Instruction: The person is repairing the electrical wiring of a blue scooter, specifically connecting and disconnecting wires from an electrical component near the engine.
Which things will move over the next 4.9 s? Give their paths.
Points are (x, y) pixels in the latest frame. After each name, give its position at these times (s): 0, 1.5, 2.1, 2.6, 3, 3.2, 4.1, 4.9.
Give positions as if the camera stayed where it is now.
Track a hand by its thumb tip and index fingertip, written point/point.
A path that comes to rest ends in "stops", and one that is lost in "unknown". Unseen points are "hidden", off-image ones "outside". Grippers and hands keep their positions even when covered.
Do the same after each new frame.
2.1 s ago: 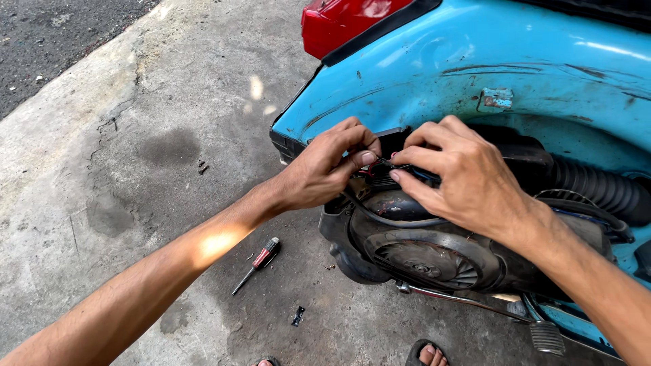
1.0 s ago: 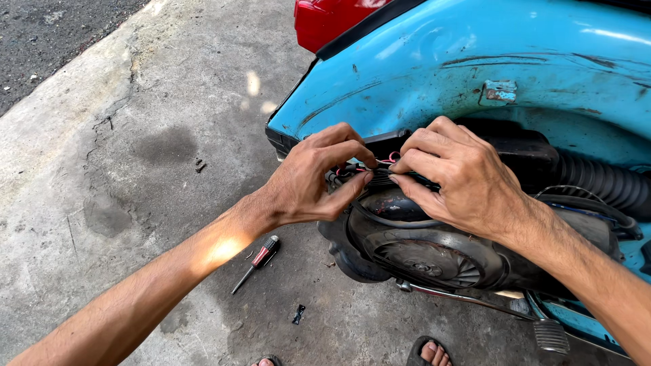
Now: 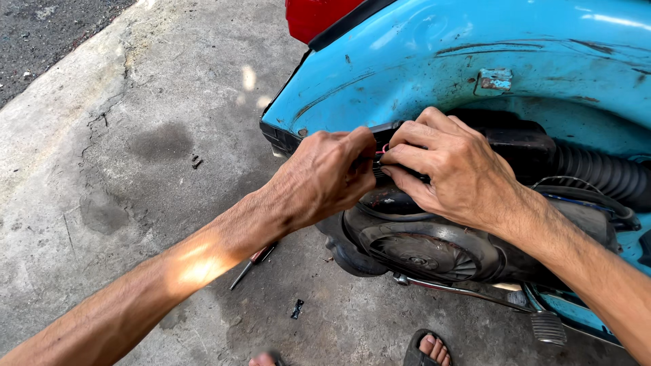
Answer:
left hand: (361, 162)/(358, 161) (369, 166)/(378, 161) (364, 165)/(369, 164) (366, 156)/(369, 163) (357, 157)/(365, 162) (368, 155)/(367, 160) (387, 172)/(392, 130) (378, 161)/(386, 160)
right hand: (382, 166)/(388, 159) (386, 169)/(392, 162) (386, 169)/(388, 164) (385, 169)/(389, 162) (387, 168)/(388, 167) (390, 165)/(389, 167) (394, 157)/(399, 154) (393, 158)/(398, 154)

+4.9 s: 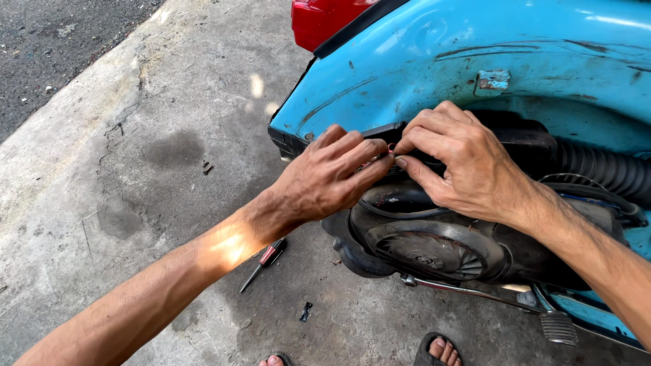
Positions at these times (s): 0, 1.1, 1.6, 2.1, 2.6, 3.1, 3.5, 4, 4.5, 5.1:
bundle of red, white and black wires: (392, 154) (379, 159) (377, 159) (390, 158) (390, 155) (394, 158) (394, 158) (389, 157) (384, 162) (394, 161)
left hand: (381, 161)/(389, 160) (336, 235)/(329, 247) (337, 288)/(332, 275) (384, 164)/(371, 158) (383, 157)/(365, 170) (393, 170)/(385, 175) (377, 166)/(370, 178) (376, 162)/(366, 174) (369, 181)/(400, 143) (384, 161)/(384, 165)
right hand: (395, 159)/(400, 155) (396, 164)/(395, 159) (398, 165)/(390, 161) (397, 166)/(400, 161) (400, 163)/(408, 160) (401, 163)/(411, 162) (397, 161)/(408, 168) (393, 167)/(401, 164) stops

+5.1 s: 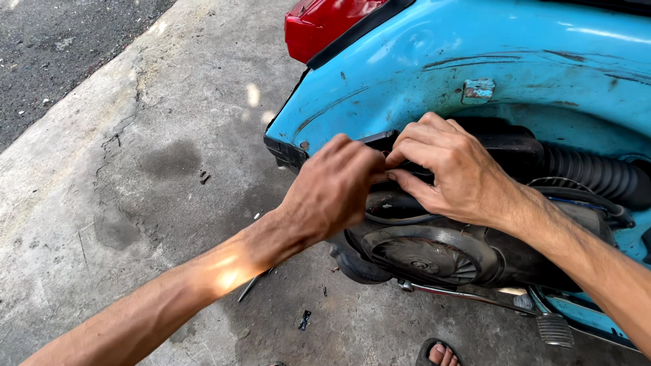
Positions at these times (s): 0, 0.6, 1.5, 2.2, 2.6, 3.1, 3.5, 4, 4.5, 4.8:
left hand: (376, 166)/(376, 169) (349, 134)/(335, 136) (373, 182)/(364, 188) (300, 231)/(310, 248) (359, 208)/(341, 204) (367, 178)/(367, 181) (378, 182)/(370, 186) (372, 186)/(363, 193) (370, 187)/(367, 173) (362, 167)/(366, 164)
right hand: (387, 172)/(391, 166) (395, 170)/(400, 171) (388, 174)/(384, 165) (390, 167)/(390, 162) (389, 168)/(385, 165) (388, 177)/(388, 173) (393, 181)/(394, 180) (383, 187)/(388, 183) (400, 163)/(401, 166) (405, 156)/(402, 162)

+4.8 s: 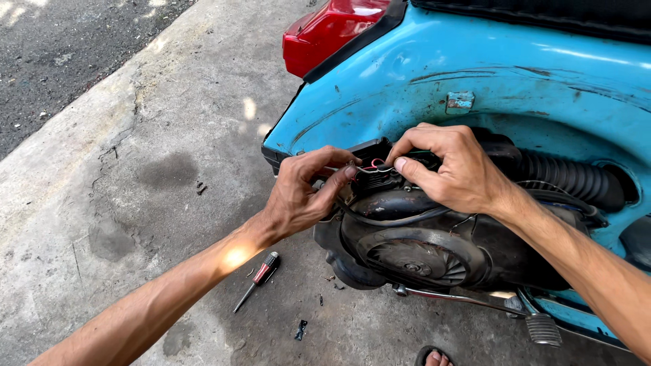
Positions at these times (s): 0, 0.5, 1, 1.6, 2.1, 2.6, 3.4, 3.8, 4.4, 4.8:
bundle of red, white and black wires: (374, 168) (380, 174) (380, 173) (377, 177) (371, 174) (373, 171) (363, 166) (370, 162) stops
thin green wire: hidden hidden (452, 186) (478, 200) (488, 186) (483, 152) stops
left hand: (355, 170)/(359, 167) (361, 217)/(363, 212) (364, 237)/(362, 218) (348, 211)/(353, 208) (329, 173)/(337, 170) (355, 157)/(355, 150) (329, 149)/(336, 146) (357, 174)/(358, 172) (358, 159)/(357, 156) (357, 159)/(351, 149)
right hand: (395, 160)/(392, 165) (425, 155)/(408, 163) (436, 148)/(416, 165) (495, 175)/(480, 170) (527, 178)/(520, 164) (440, 142)/(427, 123) (372, 168)/(371, 157) (376, 162)/(376, 157) (380, 157)/(377, 157) (380, 159)/(397, 146)

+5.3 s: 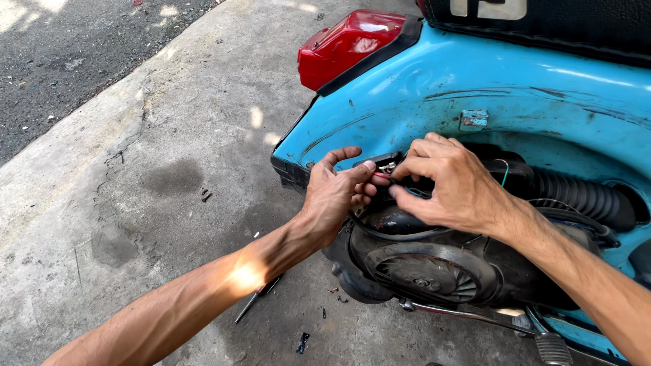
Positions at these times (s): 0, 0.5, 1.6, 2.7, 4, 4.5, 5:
left hand: (372, 162)/(361, 151) (381, 177)/(404, 172) (379, 180)/(380, 180) (374, 174)/(378, 178) (383, 175)/(384, 191) (387, 170)/(383, 178) (383, 166)/(381, 180)

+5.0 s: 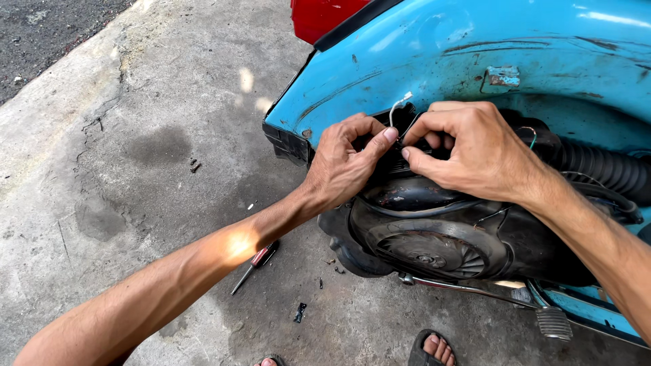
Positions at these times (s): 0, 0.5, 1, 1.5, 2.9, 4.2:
bundle of red, white and black wires: (398, 137) (401, 137) (405, 136) (402, 137) (410, 142) (418, 120)
left hand: (393, 130)/(389, 148) (394, 137)/(386, 152) (402, 147)/(401, 150) (400, 155)/(393, 149) (413, 135)/(402, 148) (399, 134)/(415, 129)
right hand: (408, 151)/(409, 152) (412, 145)/(413, 154) (418, 143)/(418, 153) (421, 128)/(418, 132) (415, 154)/(429, 154) (422, 121)/(429, 125)

